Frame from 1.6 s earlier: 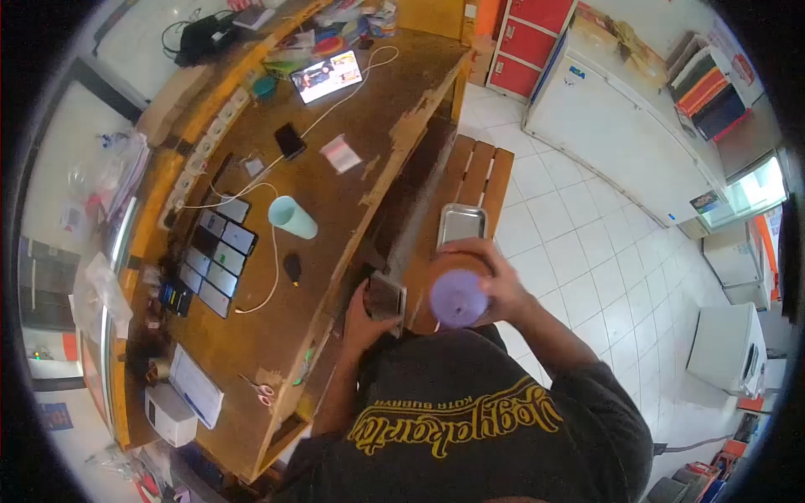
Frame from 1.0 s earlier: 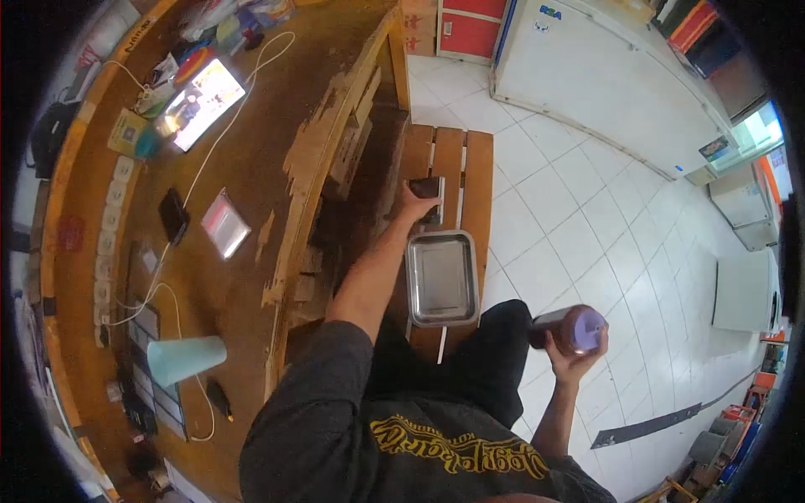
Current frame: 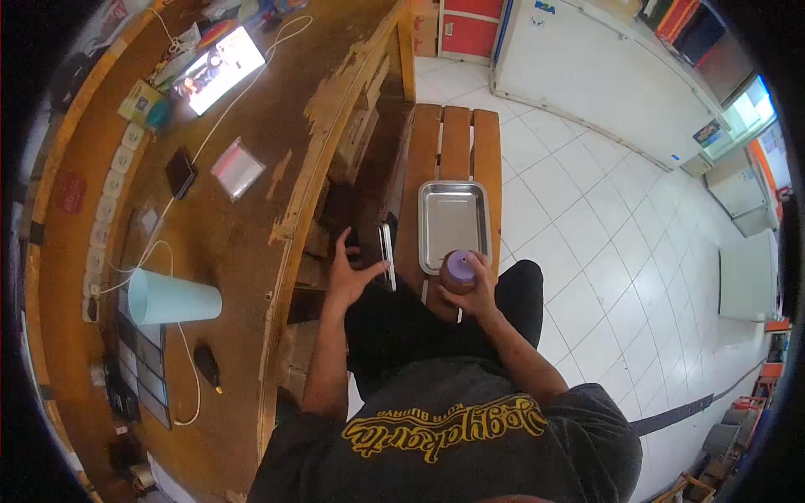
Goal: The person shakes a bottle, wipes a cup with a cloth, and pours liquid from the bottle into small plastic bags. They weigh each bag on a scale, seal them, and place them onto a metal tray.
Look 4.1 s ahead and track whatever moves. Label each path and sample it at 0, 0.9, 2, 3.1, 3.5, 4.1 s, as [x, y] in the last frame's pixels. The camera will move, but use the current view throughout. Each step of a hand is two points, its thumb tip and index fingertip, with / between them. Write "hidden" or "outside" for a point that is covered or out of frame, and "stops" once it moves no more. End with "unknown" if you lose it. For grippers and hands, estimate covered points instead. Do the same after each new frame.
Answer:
sauce squeeze bottle with purple cap: [459, 272] [471, 211] [491, 208] [547, 255] [488, 263] [461, 268]
small silver digital scale: [382, 257] [424, 237] [438, 238] [438, 238] [438, 238] hidden
rectangular metal tray: [453, 226] [453, 226] [457, 164] [448, 172] stops
left hand: [386, 264]/[346, 228] [440, 260]/[409, 223] [424, 190]/[416, 184] [402, 289]/[371, 259] [365, 341]/[354, 332] [459, 315]/[464, 265]
right hand: [442, 286]/[467, 254] [455, 223]/[481, 195] [473, 215]/[500, 194] [590, 235]/[577, 221] [541, 220]/[510, 193] [507, 219]/[458, 213]

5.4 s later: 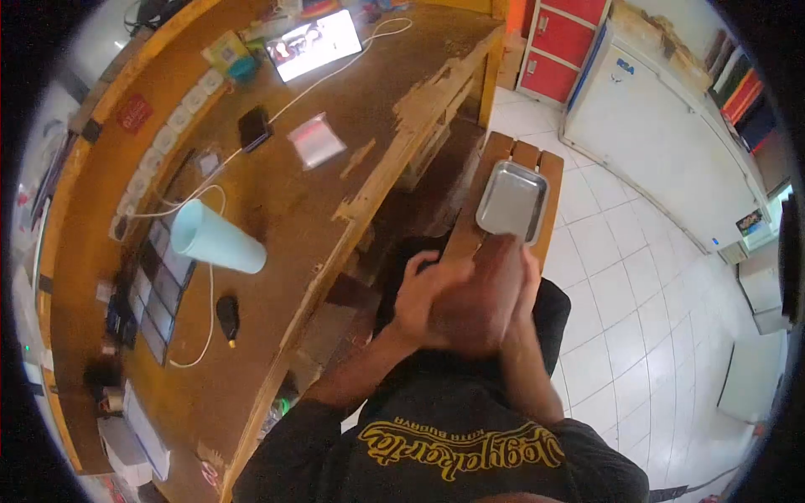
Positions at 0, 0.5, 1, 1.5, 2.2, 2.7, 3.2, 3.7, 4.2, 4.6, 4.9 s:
sauce squeeze bottle with purple cap: [484, 296] [466, 252] [498, 302] [506, 256] [509, 266] [513, 268] [540, 250] [496, 252] [494, 269] [546, 260] [539, 261]
left hand: [457, 293]/[459, 260] [491, 282]/[456, 218] [477, 300]/[480, 264] [486, 325]/[437, 244] [513, 318]/[451, 274] [514, 290]/[496, 242] [487, 332]/[461, 238] [525, 303]/[465, 204] [516, 245]/[464, 161] [433, 293]/[402, 250] [448, 288]/[423, 252]
right hand: [529, 254]/[497, 243] [509, 228]/[481, 223] [520, 254]/[491, 239] [552, 241]/[607, 200] [586, 226]/[553, 194] [523, 198]/[509, 191] [627, 249]/[641, 170] [563, 209]/[525, 187] [560, 231]/[516, 207] [546, 246]/[581, 231] [529, 257]/[556, 244]

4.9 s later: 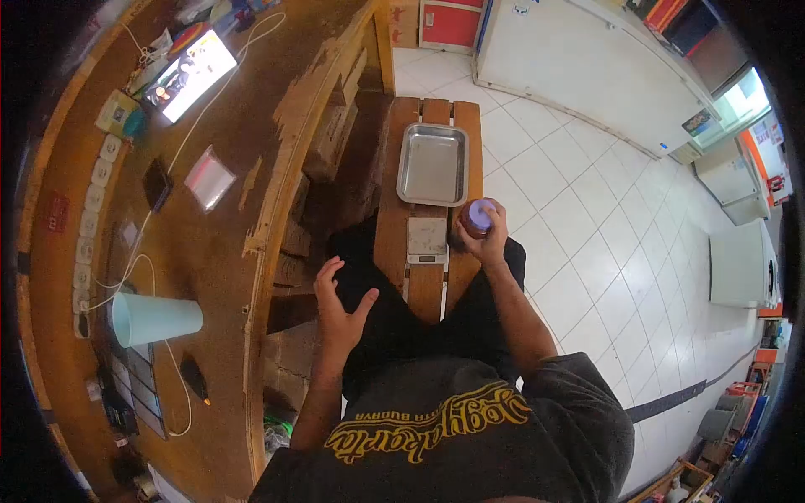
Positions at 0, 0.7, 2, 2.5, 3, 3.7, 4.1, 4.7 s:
light blue plastic cup: [155, 318] [155, 318] [155, 318] [155, 318] [155, 318] [155, 318] [133, 325] [118, 401]
white tissue cloth: hidden hidden hidden hidden hidden [230, 181] [213, 247] [195, 320]
left hand: [375, 289]/[339, 261] [388, 287]/[361, 259] unknown
right hand: [459, 224]/[483, 204] [503, 220]/[492, 224] unknown

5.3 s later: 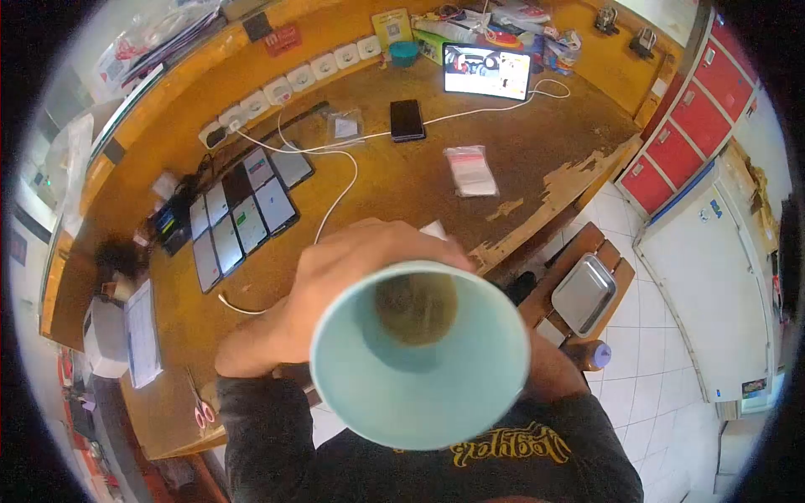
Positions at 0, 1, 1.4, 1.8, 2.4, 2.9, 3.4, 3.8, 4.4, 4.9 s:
light blue plastic cup: [419, 352] [609, 435] [599, 376] [586, 197] [591, 186] [618, 402] [426, 176] [389, 168] [389, 196] [388, 196]
white tissue cloth: [434, 231] hidden hidden hidden hidden hidden [393, 245] [409, 239] [420, 238] [420, 238]
left hand: [434, 331]/[445, 254] [596, 343]/[640, 295] [647, 380]/[729, 293] [668, 350]/[727, 261] [667, 325]/[709, 246] [629, 325]/[657, 253] [458, 216]/[439, 168] [421, 183]/[402, 165] [412, 222]/[370, 177] [449, 388]/[432, 359]
right hand: [400, 291]/[396, 252] [407, 286]/[402, 244] [411, 286]/[406, 245] [415, 285]/[410, 244] [423, 287]/[416, 246] [417, 293]/[417, 243] [389, 276]/[406, 239] [424, 250]/[423, 239] [476, 316]/[497, 300] [459, 309]/[467, 299]

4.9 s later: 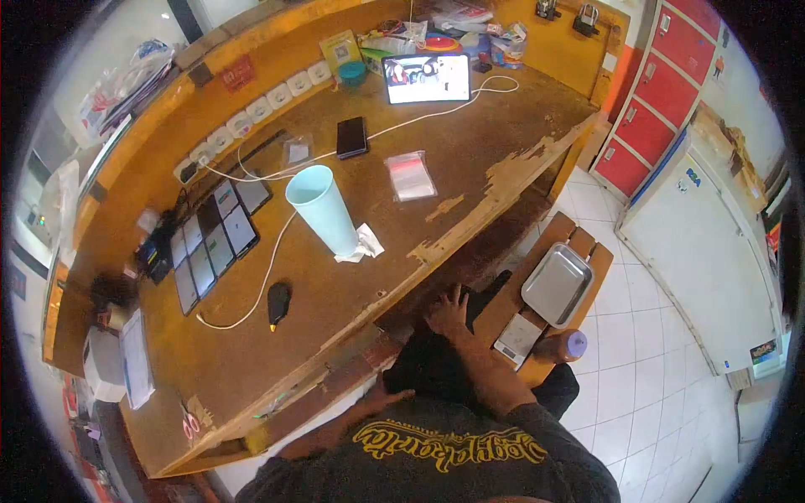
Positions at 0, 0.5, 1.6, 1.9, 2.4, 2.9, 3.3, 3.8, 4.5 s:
red and white handled scissors: [189, 419] [189, 419] [219, 364] stops
clear packet of zip bags: [410, 176] [410, 176] [410, 176] [410, 176] [414, 263] [449, 360] [460, 346] [460, 356] [475, 306]
left hand: [413, 389]/[396, 363] [277, 375]/[258, 363] [205, 348]/[185, 338] [317, 364]/[305, 363] [395, 282]/[416, 268] [446, 371]/[451, 352] [459, 358]/[456, 355] [453, 349]/[447, 346] [487, 324]/[477, 278]
right hand: [424, 313]/[434, 302] [408, 327]/[415, 312] [423, 339]/[429, 331] [429, 210]/[436, 204] [432, 302]/[432, 290] [469, 361]/[468, 358] [458, 362]/[458, 363] [479, 353]/[478, 364] [501, 308]/[500, 299]

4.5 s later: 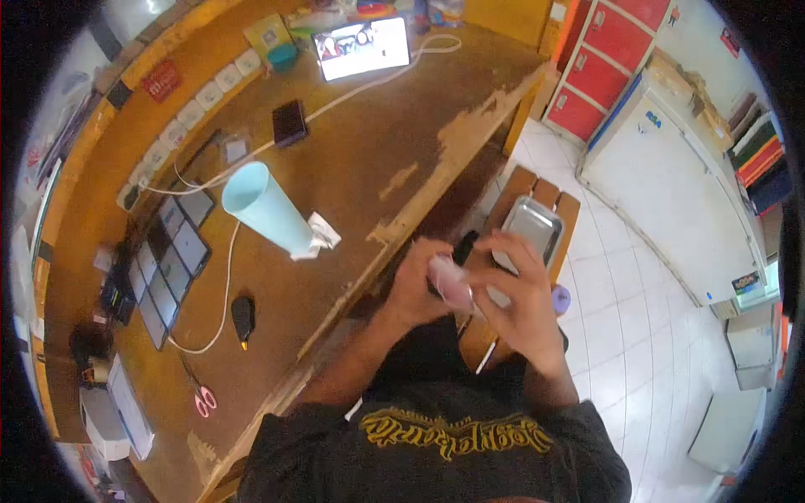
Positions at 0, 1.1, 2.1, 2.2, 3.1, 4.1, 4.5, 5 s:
clear packet of zip bags: [452, 284] [454, 268] [449, 205] [443, 183] [326, 170] stops
loose stack of small zip bags: hidden hidden [494, 176] [501, 143] [403, 148] stops
single small clear zip bag: hidden hidden hidden hidden hidden [409, 104] [434, 98] [467, 291]
left hand: [468, 299]/[449, 253] [454, 283]/[451, 236] [441, 242]/[421, 188] [439, 224]/[415, 171] [380, 188]/[341, 168] [415, 217]/[397, 193] [406, 212]/[397, 195] [449, 309]/[452, 306]
right hand: [483, 285]/[480, 277] [457, 280]/[460, 271] [489, 194]/[503, 188] [509, 149]/[517, 150] [416, 141]/[422, 119] [425, 105]/[426, 101] [438, 126]/[441, 123] [459, 315]/[460, 322]

